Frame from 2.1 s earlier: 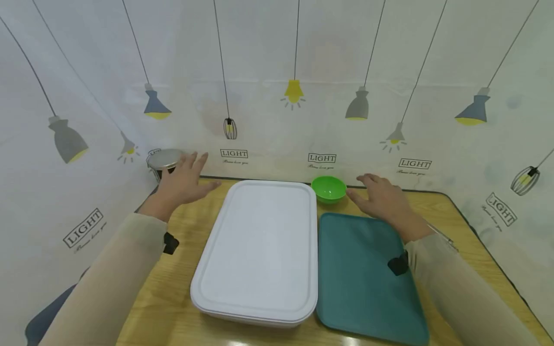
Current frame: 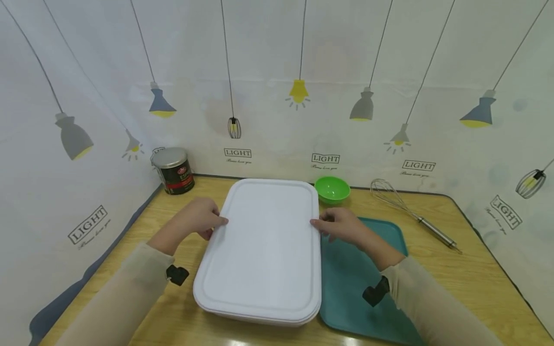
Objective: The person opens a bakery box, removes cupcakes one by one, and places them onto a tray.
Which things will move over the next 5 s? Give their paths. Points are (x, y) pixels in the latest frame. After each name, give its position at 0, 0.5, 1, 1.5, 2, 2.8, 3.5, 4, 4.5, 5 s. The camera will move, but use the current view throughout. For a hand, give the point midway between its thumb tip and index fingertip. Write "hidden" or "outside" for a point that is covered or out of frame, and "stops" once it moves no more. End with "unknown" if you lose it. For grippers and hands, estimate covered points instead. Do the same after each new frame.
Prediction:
white box lid: (264, 242) (261, 234) (256, 230) (245, 227) (226, 226) (200, 234) (177, 250) (164, 250) (165, 253) (166, 255)
left hand: (228, 221) (223, 211) (219, 206) (208, 205) (191, 206) (166, 214) (148, 233) (138, 235) unknown
right hand: (313, 221) (311, 215) (307, 210) (296, 206) (278, 204) (252, 211) (241, 216) (248, 214) (255, 211) (259, 206)

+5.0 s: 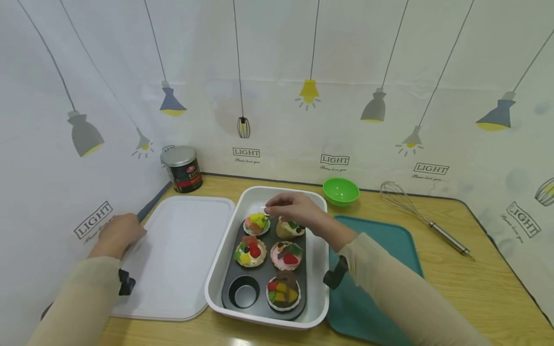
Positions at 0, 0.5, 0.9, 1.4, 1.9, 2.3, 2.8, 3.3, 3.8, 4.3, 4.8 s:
left hand: (145, 232) (174, 213) (205, 202) (228, 200) (244, 197) (246, 197) (245, 199) stops
right hand: (267, 207) (277, 202) (286, 215) (279, 229) (285, 241) (288, 262) (286, 275) (283, 286) stops

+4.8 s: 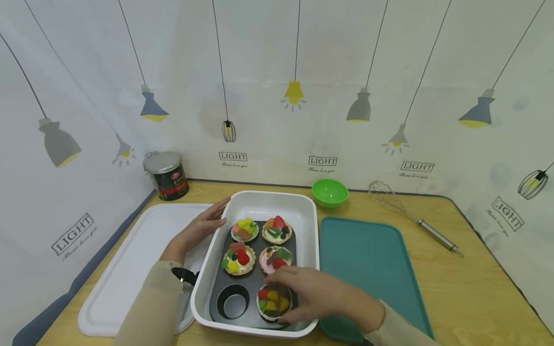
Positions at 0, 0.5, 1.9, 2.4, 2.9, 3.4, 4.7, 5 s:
chocolate cupcake with yellow fruit: (274, 301) hidden (296, 255) (311, 234) (328, 217) (337, 216) (339, 221) (337, 221)

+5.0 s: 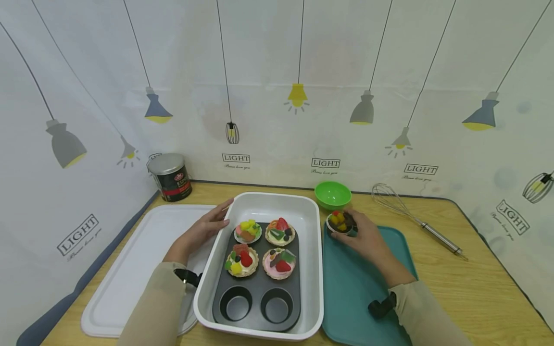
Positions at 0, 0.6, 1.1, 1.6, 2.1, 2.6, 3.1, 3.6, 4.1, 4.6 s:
right hand: (335, 219) (335, 218) (335, 217) (331, 212) (302, 227) (281, 249) (278, 256) stops

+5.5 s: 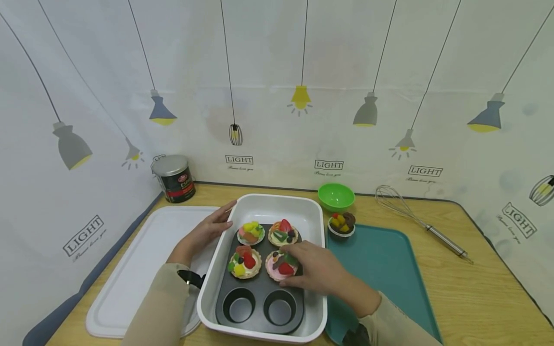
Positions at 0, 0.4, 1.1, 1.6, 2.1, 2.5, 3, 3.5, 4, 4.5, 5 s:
pink frosted strawberry cupcake: (281, 266) (282, 266) (282, 266) (281, 266) (282, 266) (281, 265) (281, 262) (285, 257) (291, 252) (298, 246) (316, 231)
right hand: (281, 261) (281, 261) (282, 261) (281, 261) (281, 261) (280, 260) (281, 257) (285, 253) (289, 248) (295, 242) (311, 228)

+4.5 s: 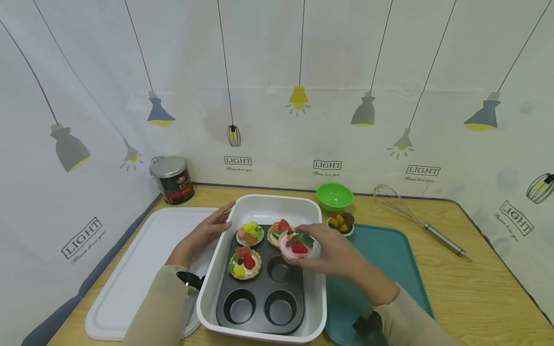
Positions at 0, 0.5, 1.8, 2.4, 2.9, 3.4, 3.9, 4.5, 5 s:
pink frosted strawberry cupcake: (297, 246) (315, 230) (374, 207) (380, 215) (377, 223) (377, 228) stops
right hand: (295, 242) (310, 228) (366, 205) (372, 211) (370, 219) stops

